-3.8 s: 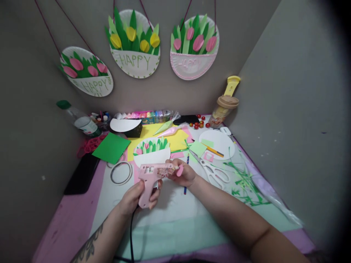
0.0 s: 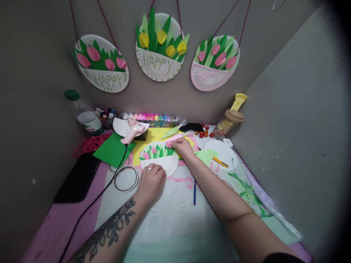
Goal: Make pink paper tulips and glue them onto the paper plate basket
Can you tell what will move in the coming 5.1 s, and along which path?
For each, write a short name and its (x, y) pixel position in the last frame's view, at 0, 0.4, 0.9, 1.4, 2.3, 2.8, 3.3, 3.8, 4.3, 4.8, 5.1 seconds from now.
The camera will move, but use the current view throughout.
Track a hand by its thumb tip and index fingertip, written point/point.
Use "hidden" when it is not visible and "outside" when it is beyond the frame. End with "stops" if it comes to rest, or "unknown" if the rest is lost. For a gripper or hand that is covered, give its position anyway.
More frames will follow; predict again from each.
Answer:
right hand: (171, 144)/(171, 147) (170, 144)/(168, 145) (169, 144)/(167, 146) (168, 145)/(167, 147) (168, 145)/(169, 149) (166, 146)/(167, 149) (165, 146)/(167, 148) (166, 143)/(163, 144) (165, 144)/(163, 146) stops

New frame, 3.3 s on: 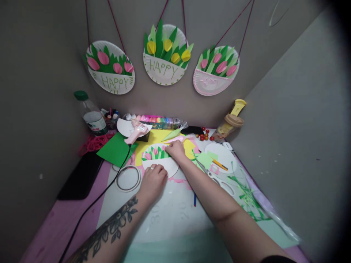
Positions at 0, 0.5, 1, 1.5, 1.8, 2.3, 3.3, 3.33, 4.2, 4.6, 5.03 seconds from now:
pink paper tulip: (165, 148) (165, 148) (164, 148) (164, 148) (165, 147) (165, 148) (165, 148) (165, 147) (166, 145) (180, 131) (187, 140)
paper plate basket with blank front: (160, 161) (160, 161) (160, 161) (160, 161) (160, 161) (160, 161) (160, 161) (160, 161) (161, 159) (169, 145) (174, 153)
left hand: (166, 175)/(166, 176) (166, 175)/(166, 176) (166, 175)/(166, 176) (166, 175)/(166, 176) (166, 175)/(166, 176) (166, 175)/(166, 176) (166, 175)/(166, 176) (166, 175)/(166, 176) (164, 176)/(165, 175) (162, 161)/(158, 153) (165, 166)/(163, 159)
right hand: (167, 148)/(168, 150) (168, 145)/(165, 145) (166, 146)/(164, 148) (166, 146)/(165, 148) (166, 146)/(164, 149) (169, 147)/(164, 149) (171, 146)/(166, 149) (171, 146)/(166, 149) (176, 150)/(177, 145) (192, 143)/(196, 136) (197, 144)/(196, 132)

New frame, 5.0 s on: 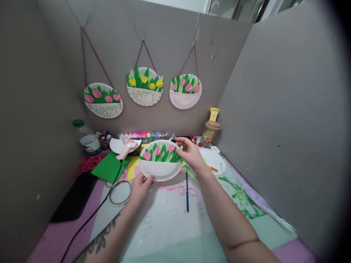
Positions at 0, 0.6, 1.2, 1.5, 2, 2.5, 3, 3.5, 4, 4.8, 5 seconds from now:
pink hot glue gun: (127, 147) (127, 147) (127, 147) (127, 147) (127, 147) (127, 147) (123, 162) (121, 167) (106, 154) (81, 149) (82, 150)
pink paper tulip: (171, 148) (172, 151) (172, 151) (172, 151) (171, 152) (171, 151) (174, 141) (174, 156) (161, 171) stops
paper plate basket with blank front: (161, 161) (162, 162) (162, 162) (162, 162) (161, 162) (159, 160) (167, 152) (169, 170) (158, 187) stops
white half paper plate: (122, 146) (122, 146) (122, 146) (122, 146) (122, 146) (122, 146) (120, 154) (121, 155) (123, 159) (120, 152) (121, 146)
small black box: (135, 151) (135, 151) (135, 151) (135, 151) (135, 151) (133, 150) (131, 148) (131, 150) (129, 150) (130, 158) (129, 155)
left hand: (154, 174)/(153, 169) (154, 175)/(153, 170) (155, 175)/(154, 171) (154, 175)/(153, 171) (154, 175)/(153, 171) (149, 171)/(148, 168) (129, 167)/(120, 160) (126, 173)/(117, 166) (109, 165)/(96, 157) (86, 160)/(65, 155) (84, 160)/(64, 156)
right hand: (177, 150)/(175, 140) (175, 151)/(173, 142) (176, 149)/(174, 142) (176, 150)/(174, 143) (176, 148)/(174, 142) (174, 146)/(174, 142) (174, 166)/(172, 157) (181, 180)/(180, 170) (177, 176)/(177, 164) (132, 148)/(133, 144) (133, 142)/(137, 141)

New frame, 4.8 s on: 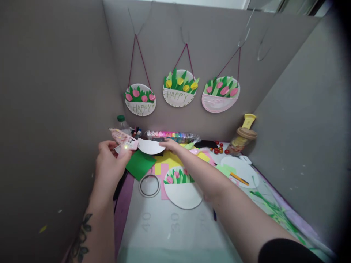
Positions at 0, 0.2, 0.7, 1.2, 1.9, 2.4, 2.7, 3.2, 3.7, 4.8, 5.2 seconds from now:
pink hot glue gun: (124, 140) (124, 141) (124, 141) (132, 143) (155, 137) (155, 140) stops
pink paper tulip: (186, 172) (186, 172) (186, 172) (186, 172) (186, 172) (186, 172) (186, 172) (195, 172) (223, 128) (202, 157) (194, 152)
paper plate basket with blank front: (184, 187) (184, 187) (184, 187) (184, 187) (184, 187) (184, 187) (184, 186) (190, 187) (215, 136) (200, 170) (192, 163)
white half paper plate: (150, 147) (151, 142) (157, 138) stops
blue pencil: (214, 214) (214, 214) (214, 214) (214, 214) (214, 214) (214, 214) (225, 199) stops
left hand: (131, 150)/(115, 144) (129, 150)/(114, 144) (131, 150)/(116, 144) (137, 152)/(125, 145) (160, 140)/(153, 136) (173, 178)/(172, 179) (170, 190)/(166, 188) (172, 191)/(167, 183) (179, 188)/(175, 185) (157, 186)/(155, 187) (170, 190)/(171, 191)
right hand: (159, 144)/(161, 141) (160, 139)/(163, 138) (166, 134)/(169, 133) (171, 138)/(163, 142) (219, 176)/(216, 176) (214, 196)/(212, 200) (215, 191)/(215, 194) (209, 189)/(209, 190) (230, 147)/(229, 150) (220, 173)/(219, 171) unknown

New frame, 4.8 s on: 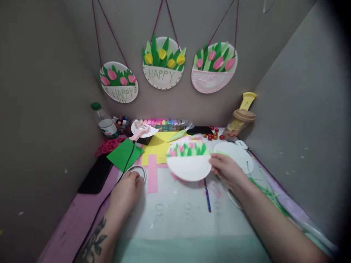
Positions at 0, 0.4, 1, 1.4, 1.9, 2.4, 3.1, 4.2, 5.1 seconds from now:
pink paper tulip: (191, 145) (183, 140) (173, 133) (179, 164) (170, 141) (170, 141) (170, 141) (170, 141) (242, 122)
paper plate basket with blank front: (189, 159) (180, 153) (168, 143) (181, 184) (167, 152) (167, 152) (167, 152) (167, 152) (233, 133)
blue pencil: (207, 191) (207, 191) (207, 191) (207, 191) (207, 191) (207, 191) (223, 186) hidden (223, 176)
left hand: (140, 179)/(139, 179) (153, 183)/(156, 182) (157, 186)/(161, 185) (156, 187)/(162, 186) (158, 186)/(162, 183) (167, 182)/(171, 182) (175, 175)/(177, 177) (171, 182)/(174, 181) (164, 178)/(166, 180)

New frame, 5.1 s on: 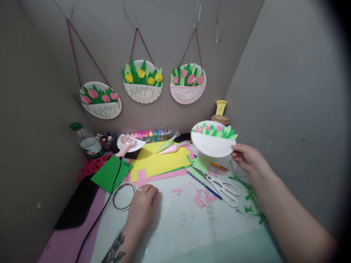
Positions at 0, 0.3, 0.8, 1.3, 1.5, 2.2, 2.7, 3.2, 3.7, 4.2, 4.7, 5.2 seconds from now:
pink paper tulip: (219, 128) (166, 154) (160, 156) (160, 156) (160, 156) (160, 156) (160, 156) (160, 156) (160, 156) (160, 156) (167, 153) (211, 134)
paper plate basket with blank front: (213, 139) (163, 168) (157, 168) (157, 168) (157, 168) (157, 168) (157, 168) (157, 168) (157, 168) (157, 168) (166, 162) (209, 148)
small pink paper rectangle: hidden hidden hidden hidden hidden (169, 195) (168, 198) (151, 186) (151, 187) (152, 186) (165, 199) (165, 200)
left hand: (156, 193)/(158, 195) (156, 192)/(156, 195) (158, 191)/(159, 190) (162, 196)/(164, 194) (171, 201)/(171, 197) (167, 196)/(166, 200) (169, 199)/(168, 198) (153, 188)/(153, 191) (151, 189)/(153, 188) (153, 189)/(154, 186) (166, 199)/(166, 204) (166, 203)/(165, 203)
right hand: (228, 149)/(233, 148) (180, 169)/(181, 168) (206, 188)/(200, 187) (203, 201)/(200, 204) (184, 190)/(184, 193) (172, 196)/(174, 197) (170, 200)/(172, 203) (195, 169)/(194, 165) (226, 171)/(223, 170) (172, 181)/(170, 175) (185, 168)/(182, 166) (229, 167)/(226, 166)

